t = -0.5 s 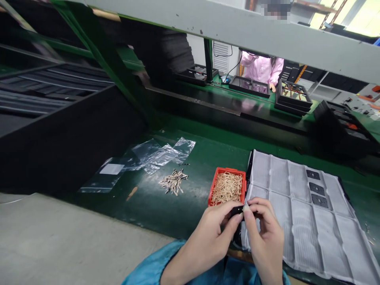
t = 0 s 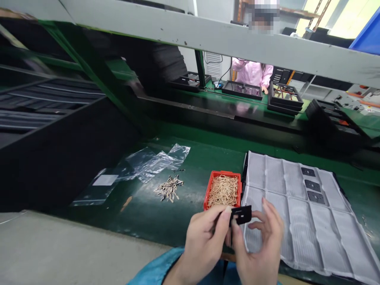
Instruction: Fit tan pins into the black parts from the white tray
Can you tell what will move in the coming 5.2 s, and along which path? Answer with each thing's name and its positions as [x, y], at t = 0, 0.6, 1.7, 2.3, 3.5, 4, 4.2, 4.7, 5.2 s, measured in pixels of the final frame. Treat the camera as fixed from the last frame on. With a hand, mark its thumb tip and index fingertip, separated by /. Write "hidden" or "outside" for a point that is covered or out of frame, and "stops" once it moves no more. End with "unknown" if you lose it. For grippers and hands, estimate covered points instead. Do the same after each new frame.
black plastic part: [241, 215] [244, 224] [238, 254] [234, 249] [232, 273] [262, 160] hidden hidden hidden
left hand: [230, 210]/[234, 226] [234, 213]/[237, 230] [228, 270]/[235, 256] [221, 266]/[232, 252] [216, 280]/[228, 277] [208, 204]/[206, 188] [164, 187]/[164, 186] [183, 168]/[182, 163] [211, 201]/[216, 204]
right hand: [239, 223]/[262, 205] [240, 215]/[253, 196] [255, 256]/[291, 243] [255, 247]/[247, 249] unknown

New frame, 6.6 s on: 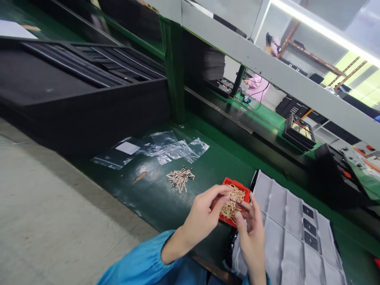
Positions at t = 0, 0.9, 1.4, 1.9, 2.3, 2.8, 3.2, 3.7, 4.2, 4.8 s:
black plastic part: [311, 241] [311, 241] [334, 246] [275, 236] [267, 226] [263, 226] [263, 230] [265, 235] [262, 235] [252, 222]
tan pin: [236, 202] hidden hidden hidden hidden hidden hidden [274, 240] [262, 239] hidden
left hand: [227, 196]/[233, 193] [236, 211]/[239, 206] [255, 225]/[256, 220] [269, 225]/[262, 227] [260, 222]/[253, 222] [255, 226]/[252, 230] [257, 228]/[246, 228] [263, 233]/[251, 226] [264, 246]/[259, 221] [253, 220]/[249, 215]
right hand: [239, 211]/[249, 194] [311, 227]/[312, 224] [324, 237]/[321, 234] [266, 239]/[268, 231] [262, 241]/[261, 235] [260, 237]/[257, 234] [264, 236]/[259, 240] [281, 243]/[281, 248] [270, 231]/[268, 237] [257, 222]/[258, 220]

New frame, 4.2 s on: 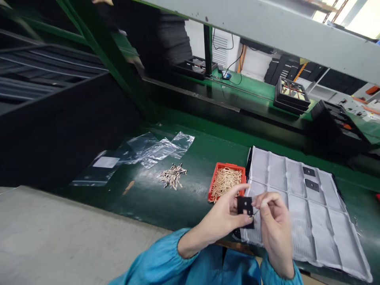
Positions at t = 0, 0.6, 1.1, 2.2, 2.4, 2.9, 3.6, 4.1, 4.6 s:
black plastic part: [245, 212] [235, 202] [235, 204] [232, 199] [231, 200] [231, 217] [251, 258] outside [260, 274]
left hand: [257, 218]/[252, 196] [241, 198]/[241, 193] [244, 202]/[244, 197] [228, 191]/[232, 195] [225, 193]/[229, 197] [231, 203]/[234, 215] [241, 282]/[257, 273] outside outside/[264, 284]
right hand: [263, 203]/[263, 208] [248, 197]/[252, 195] [247, 199]/[250, 197] [250, 209]/[254, 201] [244, 208]/[256, 195] [259, 216]/[267, 205] [264, 256]/[275, 257] outside [278, 275]/outside

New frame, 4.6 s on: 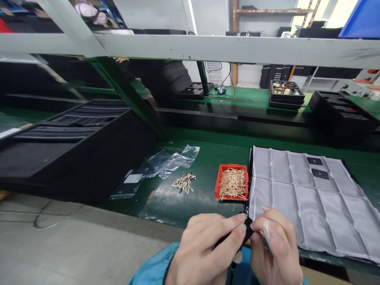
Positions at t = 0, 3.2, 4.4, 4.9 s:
black plastic part: hidden [197, 195] [220, 193] [218, 124]
left hand: [235, 242]/[247, 233] [227, 236]/[236, 231] [232, 196]/[233, 194] [173, 180]/[179, 182]
right hand: [260, 229]/[259, 225] [258, 225]/[253, 222] [250, 185]/[252, 171] unknown

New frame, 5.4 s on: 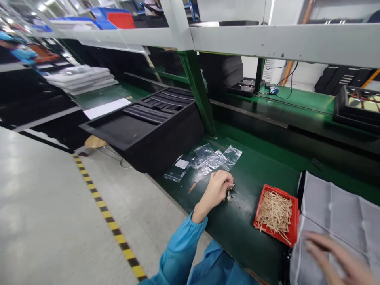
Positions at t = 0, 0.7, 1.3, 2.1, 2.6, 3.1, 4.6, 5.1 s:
black plastic part: outside outside outside outside outside outside [291, 238] [298, 240]
tan pin: hidden [232, 199] [232, 204] [264, 229] [282, 231] hidden [342, 231] [310, 240]
left hand: [230, 183]/[231, 185] [227, 192]/[231, 200] [230, 199]/[233, 196] [247, 204]/[250, 202] [272, 247]/[288, 243] [294, 267]/[302, 251] [307, 258]/[298, 244] [311, 253]/[309, 243]
right hand: [307, 245]/[306, 235] [237, 206]/[230, 205] [234, 208]/[230, 210] [262, 233]/[260, 221] [286, 233]/[280, 241] outside/[378, 252] [317, 242]/[335, 223] [304, 257]/[302, 241]

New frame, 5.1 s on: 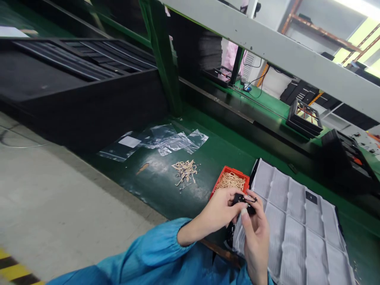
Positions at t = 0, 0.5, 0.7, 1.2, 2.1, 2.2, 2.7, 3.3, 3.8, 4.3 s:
black plastic part: [243, 203] [246, 205] [247, 206] [248, 208] [257, 216] [261, 219] [254, 220] [256, 243] [251, 252] [246, 251]
left hand: [248, 206]/[249, 202] [252, 207]/[252, 204] [252, 209]/[253, 205] [254, 210]/[254, 205] [254, 206]/[252, 216] [253, 209]/[254, 218] [249, 206]/[246, 218] [241, 248]/[250, 244] [241, 267]/[243, 258] [233, 252]/[250, 251]
right hand: [244, 211]/[245, 200] [245, 213]/[247, 200] [246, 216]/[248, 202] [245, 219]/[249, 203] [256, 216]/[269, 200] [255, 211]/[266, 198] [265, 226]/[283, 217] [264, 244]/[282, 249] [263, 251]/[311, 275] [265, 248]/[278, 263]

